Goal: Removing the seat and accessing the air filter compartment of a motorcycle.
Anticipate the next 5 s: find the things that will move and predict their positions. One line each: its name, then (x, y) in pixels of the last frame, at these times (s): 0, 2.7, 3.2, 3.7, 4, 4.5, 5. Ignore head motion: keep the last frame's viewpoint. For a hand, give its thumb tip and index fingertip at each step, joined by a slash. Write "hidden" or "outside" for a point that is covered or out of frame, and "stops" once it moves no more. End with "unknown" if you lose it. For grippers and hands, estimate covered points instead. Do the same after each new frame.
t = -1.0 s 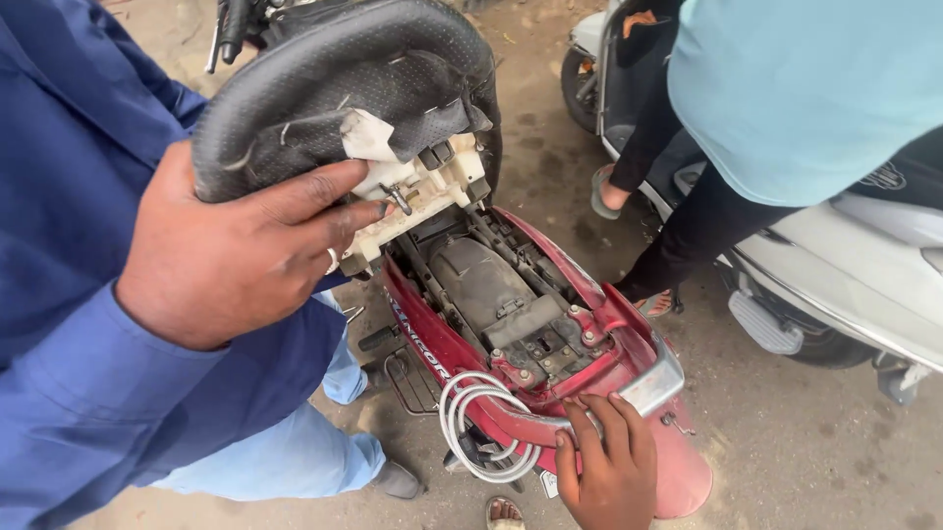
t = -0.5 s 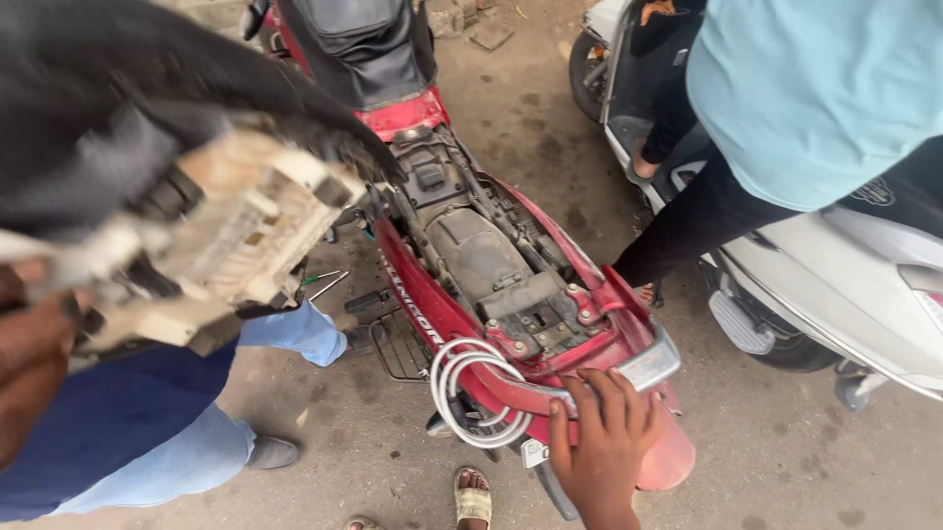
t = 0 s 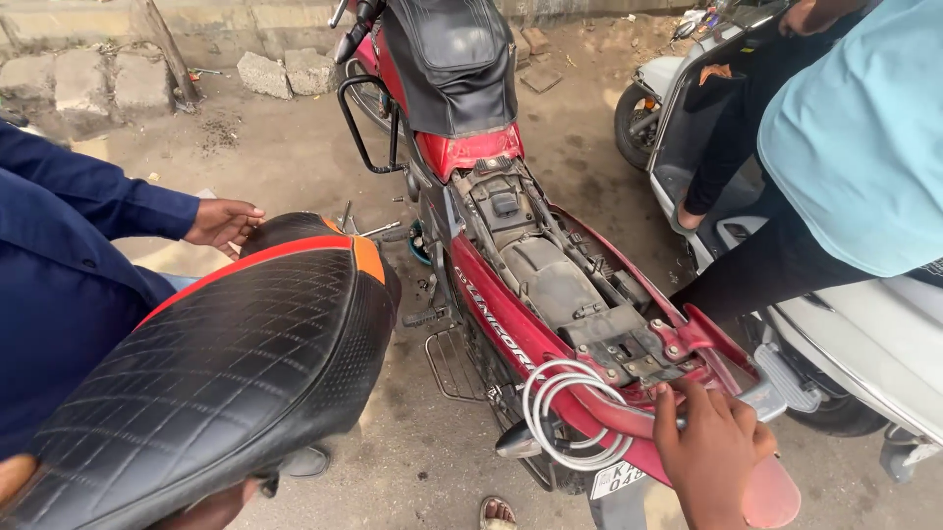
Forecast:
green-handled screwdriver: (417, 278) (417, 278) (451, 273) (482, 269) (541, 240) (565, 187) (570, 187)
left hand: outside/(153, 398) (431, 313)/(424, 308) unknown

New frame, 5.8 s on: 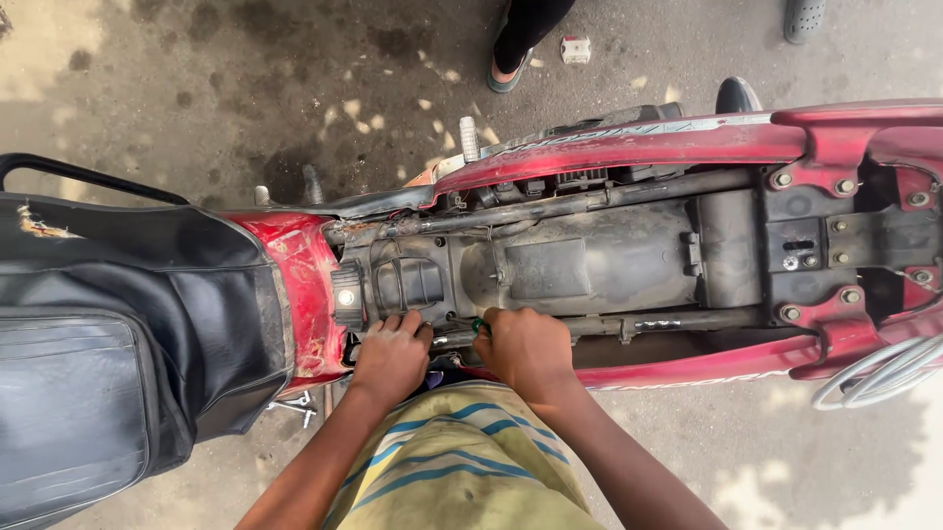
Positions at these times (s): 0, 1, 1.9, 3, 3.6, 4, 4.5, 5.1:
green-handled screwdriver: (479, 325) (484, 327) hidden hidden hidden hidden hidden (428, 329)
left hand: (421, 352)/(422, 337) (432, 348)/(423, 331) (429, 341)/(423, 329) (426, 338)/(424, 323) (469, 315)/(486, 317) (482, 306)/(489, 309) (492, 303)/(499, 309) (424, 322)/(429, 313)
right hand: (479, 335)/(491, 335) (479, 331)/(500, 341) (489, 339)/(492, 331) (478, 296)/(493, 301) (486, 329)/(491, 326) (478, 309)/(509, 324) (495, 329)/(504, 327) (469, 280)/(485, 280)

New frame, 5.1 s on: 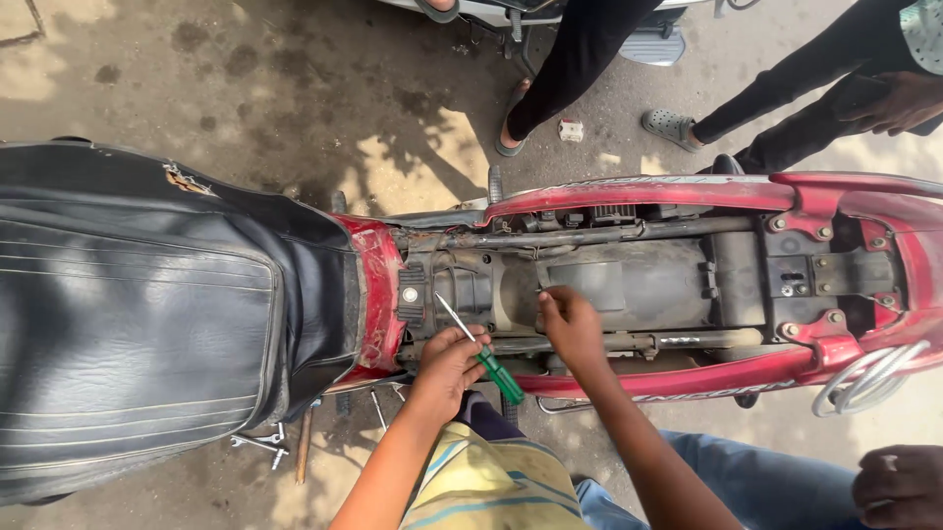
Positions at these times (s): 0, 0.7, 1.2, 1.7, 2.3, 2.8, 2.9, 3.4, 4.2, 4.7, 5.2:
green-handled screwdriver: (482, 352) (468, 294) (469, 284) (486, 262) (562, 296) (584, 291) (583, 286) (589, 275) (601, 257) (596, 251) (615, 254)
small metal screw: (539, 291) hidden hidden hidden (523, 270) (524, 259) (521, 257) (519, 260) (517, 266) (514, 268) (537, 261)
left hand: (480, 345)/(482, 337) (471, 298)/(466, 279) (476, 280)/(470, 275) (496, 270)/(496, 265) (516, 270)/(519, 264) (519, 256)/(516, 254) (517, 256)/(513, 254) (515, 259)/(513, 257) (511, 266)/(510, 262) (508, 270)/(506, 266) (534, 254)/(547, 252)
right hand: (521, 307)/(529, 307) (473, 287)/(485, 284) (518, 299)/(519, 282) (529, 278)/(532, 266) (575, 319)/(579, 300) (600, 314)/(602, 293) (601, 311)/(602, 290) (610, 296)/(611, 274) (622, 262)/(621, 245) (614, 261)/(619, 247) (628, 258)/(639, 232)

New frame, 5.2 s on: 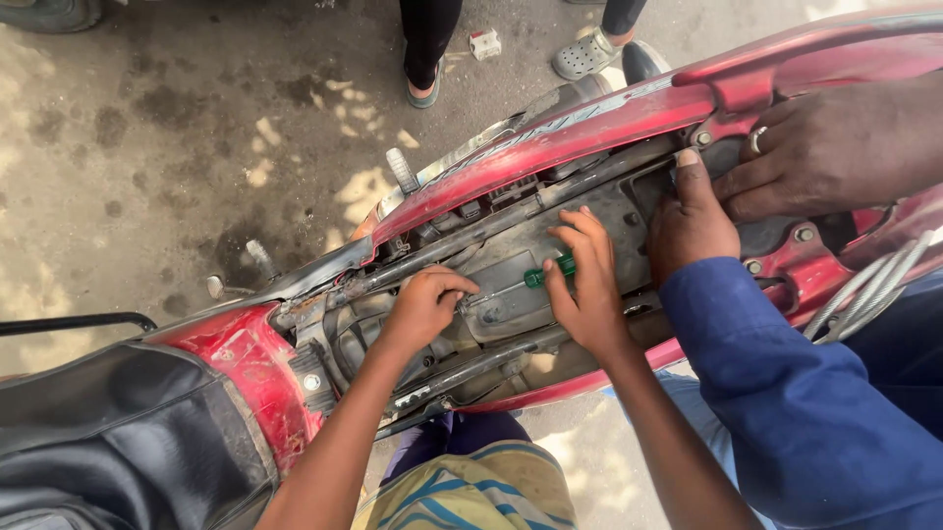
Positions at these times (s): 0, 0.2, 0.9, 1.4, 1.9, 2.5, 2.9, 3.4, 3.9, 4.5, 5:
green-handled screwdriver: (528, 281) (537, 282) (535, 283) (534, 298) (550, 320) (536, 357) (502, 357) (400, 409) (439, 389) (433, 391) (425, 412)
small metal screw: (464, 303) (471, 306) (464, 313) (460, 314) (454, 306) (445, 306) (443, 305) (440, 305) (438, 305) (443, 311) (441, 318)
left hand: (457, 298)/(472, 288) (454, 310)/(469, 299) (463, 319)/(458, 315) (454, 317)/(454, 315) (447, 308)/(445, 304) (441, 305)/(439, 302) (439, 314)/(435, 300) (396, 323)/(397, 304) (434, 310)/(434, 309) (438, 315)/(439, 315) (432, 321)/(433, 317)
right hand: (547, 276)/(543, 243) (557, 258)/(577, 220) (579, 261)/(584, 245) (585, 295)/(587, 270) (619, 334)/(622, 310) (602, 376)/(606, 352) (563, 379)/(566, 359) (445, 351)/(436, 330) (429, 321)/(416, 310) (426, 333)/(413, 318) (442, 320)/(432, 313)

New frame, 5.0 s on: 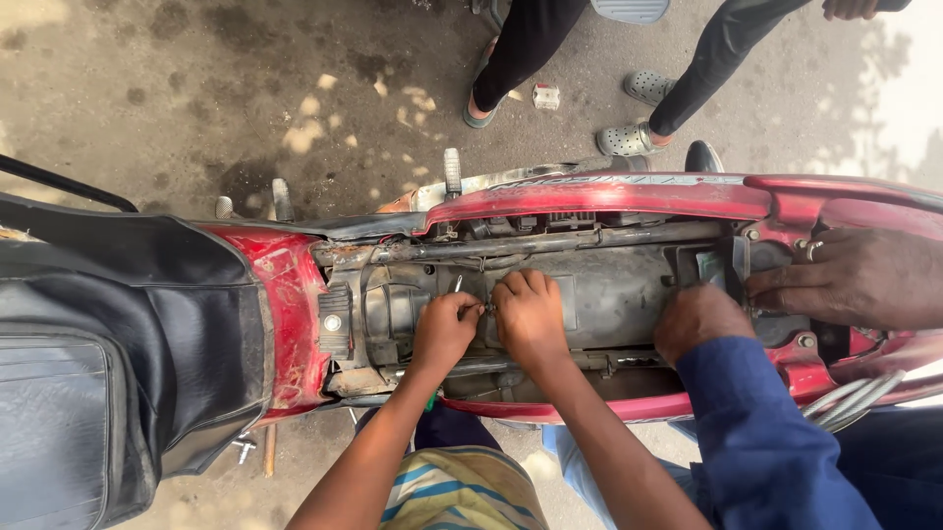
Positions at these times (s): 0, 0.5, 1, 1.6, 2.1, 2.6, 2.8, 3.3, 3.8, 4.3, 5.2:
green-handled screwdriver: (436, 383) (435, 381) (439, 378) (425, 372) (421, 372) (414, 380) (416, 370) (416, 370) (407, 376) (407, 370) (365, 353)
left hand: (480, 307)/(480, 304) (479, 309)/(478, 305) (487, 314)/(485, 312) (476, 311)/(473, 307) (474, 310)/(471, 305) (452, 301)/(456, 307) (465, 299)/(466, 307) (452, 306)/(454, 310) (434, 305)/(440, 307) (428, 308)/(435, 307) (375, 279)/(385, 277)
right hand: (499, 309)/(495, 299) (499, 308)/(495, 298) (507, 321)/(507, 308) (507, 320)/(505, 313) (515, 326)/(513, 316) (496, 322)/(496, 310) (498, 322)/(500, 314) (509, 318)/(501, 304) (517, 319)/(510, 301) (516, 318)/(510, 298) (523, 322)/(516, 309)

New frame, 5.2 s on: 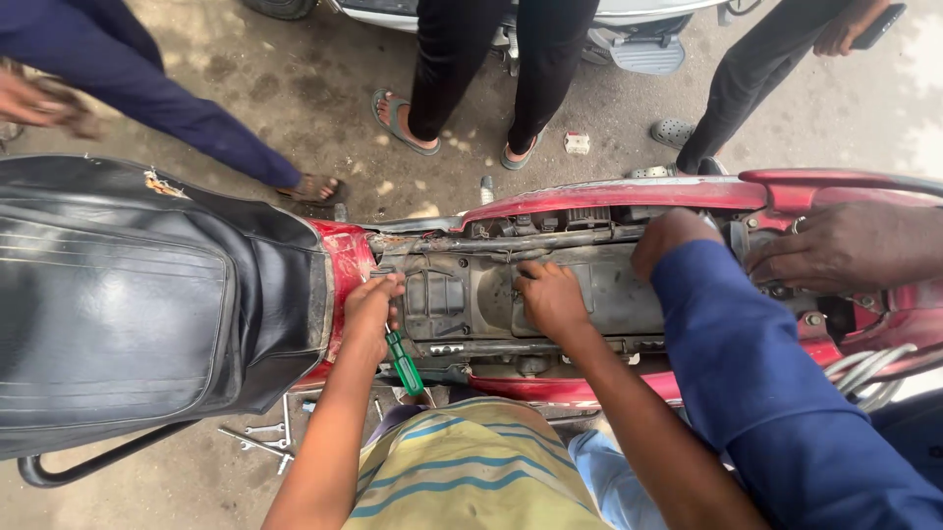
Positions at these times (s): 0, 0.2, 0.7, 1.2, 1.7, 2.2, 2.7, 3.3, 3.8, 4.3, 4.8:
green-handled screwdriver: (393, 342) (393, 344) (396, 344) (394, 347) (390, 347) (391, 350) (387, 348) (395, 349) (382, 361) (378, 357) (375, 356)

